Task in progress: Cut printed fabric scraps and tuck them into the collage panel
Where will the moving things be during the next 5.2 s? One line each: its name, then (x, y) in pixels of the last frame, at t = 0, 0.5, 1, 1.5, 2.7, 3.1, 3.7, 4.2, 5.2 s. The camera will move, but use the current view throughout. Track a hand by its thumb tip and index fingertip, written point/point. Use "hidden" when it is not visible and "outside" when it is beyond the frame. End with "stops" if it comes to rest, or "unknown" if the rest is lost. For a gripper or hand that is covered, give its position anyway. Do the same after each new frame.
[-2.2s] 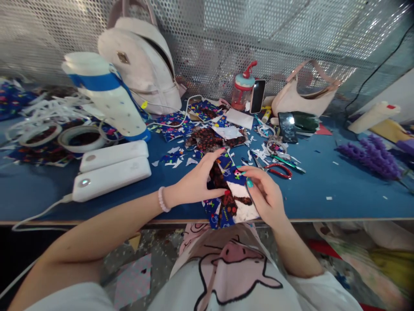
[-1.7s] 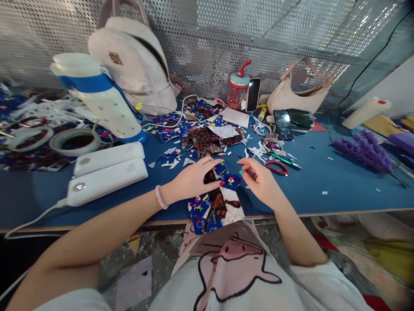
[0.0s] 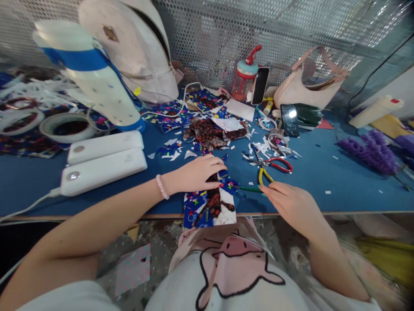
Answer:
green craft knife: (252, 189) (250, 189) (252, 192) (249, 189) (254, 195) (246, 188) (242, 185) (241, 185) (275, 163)
left hand: (222, 184)/(226, 171) (222, 185)/(226, 171) (223, 184)/(228, 171) (222, 185)/(227, 171) (222, 184)/(227, 171) (221, 193)/(229, 170) (221, 193)/(229, 171) (221, 193)/(229, 170) (221, 189)/(231, 168)
right hand: (271, 192)/(259, 190) (283, 195)/(258, 189) (289, 201)/(262, 191) (279, 195)/(255, 188) (290, 204)/(264, 195) (270, 195)/(252, 187) (268, 193)/(247, 184) (267, 191)/(248, 185) (257, 186)/(245, 180)

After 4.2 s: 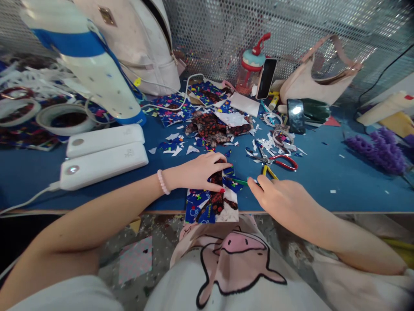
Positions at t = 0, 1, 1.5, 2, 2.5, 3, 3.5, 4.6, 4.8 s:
fabric collage panel with white back: (212, 194) (212, 191) (219, 203) (241, 151) (238, 152) (238, 159) (230, 158) stops
green craft knife: (245, 182) (281, 160) (281, 160) (280, 159) (278, 156) (277, 153) (279, 159) (292, 151) (292, 151)
scissors with red and yellow handles: (268, 162) (268, 162) (268, 162) (268, 162) (268, 162) (268, 162) (268, 162) (276, 165) (279, 167)
small blue printed fabric scrap: (232, 181) (236, 181) (247, 188) (260, 170) (275, 149) hidden hidden hidden hidden
left hand: (224, 190)/(232, 167) (223, 186)/(234, 165) (224, 172)/(230, 166) (218, 180)/(231, 157) (224, 152)/(223, 139) (227, 164)/(224, 158) (223, 155)/(219, 143) (220, 152)/(218, 144) (218, 151)/(216, 141)
right hand: (271, 189)/(252, 183) (261, 184)/(248, 177) (249, 215)/(238, 210) (271, 153)/(271, 135) (258, 158)/(259, 157) (261, 149)/(250, 150) (290, 168)/(283, 164) (273, 176)/(279, 169) (278, 177)/(282, 174)

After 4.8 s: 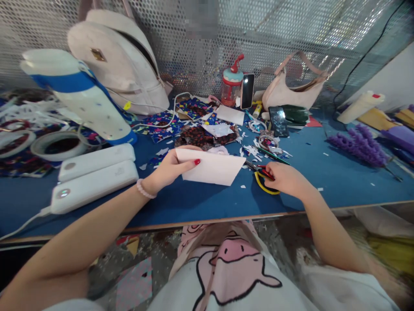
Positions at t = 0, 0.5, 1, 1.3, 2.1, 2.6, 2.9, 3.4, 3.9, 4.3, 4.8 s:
left hand: (201, 161)/(201, 152) (199, 159)/(200, 153) (200, 160)/(200, 157) (196, 153)/(200, 148) (221, 152)/(217, 158) (220, 151)/(217, 156) (219, 151)/(218, 157) (219, 150)/(218, 155) stops
right hand: (266, 180)/(270, 177) (267, 179)/(274, 164) (257, 176)/(259, 164) (254, 174)/(256, 163) (259, 170)/(262, 164) (256, 168)/(261, 165) (254, 169)/(257, 164) (253, 168)/(259, 165) (252, 168)/(254, 163) stops

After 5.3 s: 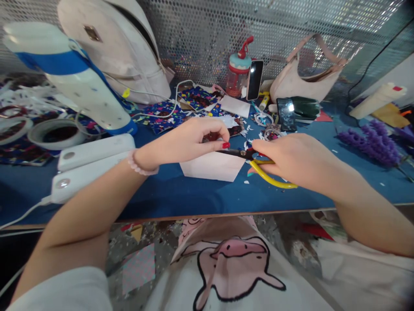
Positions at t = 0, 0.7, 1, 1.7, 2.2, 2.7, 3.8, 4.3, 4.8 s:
fabric collage panel with white back: (212, 164) (210, 164) (210, 165) (209, 164) (209, 165) (211, 164) (237, 175) (233, 176) (228, 177)
scissors with red and yellow handles: (250, 156) (245, 154) (244, 155) (237, 153) (234, 153) (270, 150) (268, 161) stops
small blue printed fabric scrap: (224, 143) (224, 142) (224, 141) (222, 139) (223, 139) (219, 129) (226, 150) (223, 158) (222, 156)
left hand: (224, 143)/(223, 147) (223, 141)/(221, 145) (224, 142)/(222, 144) (223, 141)/(220, 143) (223, 141)/(220, 142) (234, 131)/(217, 133) (235, 154)/(222, 154) (225, 159)/(222, 159) (223, 155)/(221, 157)
right hand: (255, 162)/(261, 157) (252, 159)/(256, 153) (251, 157)/(254, 153) (244, 156)/(246, 151) (239, 154)/(242, 150) (273, 158)/(280, 156) (268, 184)/(253, 177) (259, 181)/(253, 167) (249, 185)/(245, 169)

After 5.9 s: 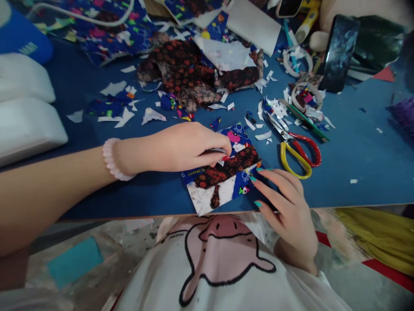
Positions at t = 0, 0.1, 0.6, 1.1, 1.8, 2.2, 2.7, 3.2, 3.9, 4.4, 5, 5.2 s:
fabric collage panel with white back: (221, 171) (221, 171) (205, 175) (204, 170) stops
small blue printed fabric scrap: (221, 162) (221, 162) (231, 165) (232, 176) (243, 183) (241, 186) (237, 185) (237, 190) (237, 186) stops
left hand: (223, 157)/(223, 161) (224, 157)/(223, 162) (227, 166)/(236, 166) (229, 169)/(230, 175) (241, 175)/(240, 180) (233, 183)/(225, 189) (230, 209)/(227, 202) (225, 227)/(228, 208) (223, 207)/(230, 199) (225, 210)/(227, 199) (223, 199)/(232, 190) (223, 193)/(230, 188)
right hand: (259, 200)/(248, 180) (258, 199)/(249, 182) (250, 214)/(239, 205) (249, 175)/(249, 179) (246, 186)/(247, 186) (253, 192)/(242, 196) (249, 194)/(243, 198) (250, 199)/(243, 206) (248, 196)/(243, 202) (250, 199)/(244, 203) (249, 193)/(243, 195) (247, 193)/(242, 195)

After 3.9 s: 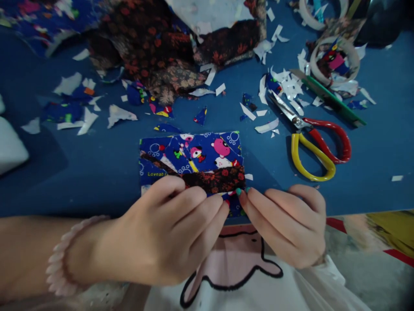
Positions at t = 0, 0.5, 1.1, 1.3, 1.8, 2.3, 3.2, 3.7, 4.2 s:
left hand: (210, 230)/(223, 213) (212, 236)/(219, 213) (208, 222)/(224, 204) (208, 217)/(222, 202) (211, 204)/(220, 200) (212, 210)/(222, 200) (211, 214)/(217, 202) (211, 216)/(207, 210) (212, 216)/(210, 209)
right hand: (246, 210)/(241, 214) (248, 216)/(242, 216) (247, 205)/(240, 208) (245, 206)/(239, 207) (249, 208)/(232, 202) (243, 205)/(232, 199) (244, 208)/(235, 207) stops

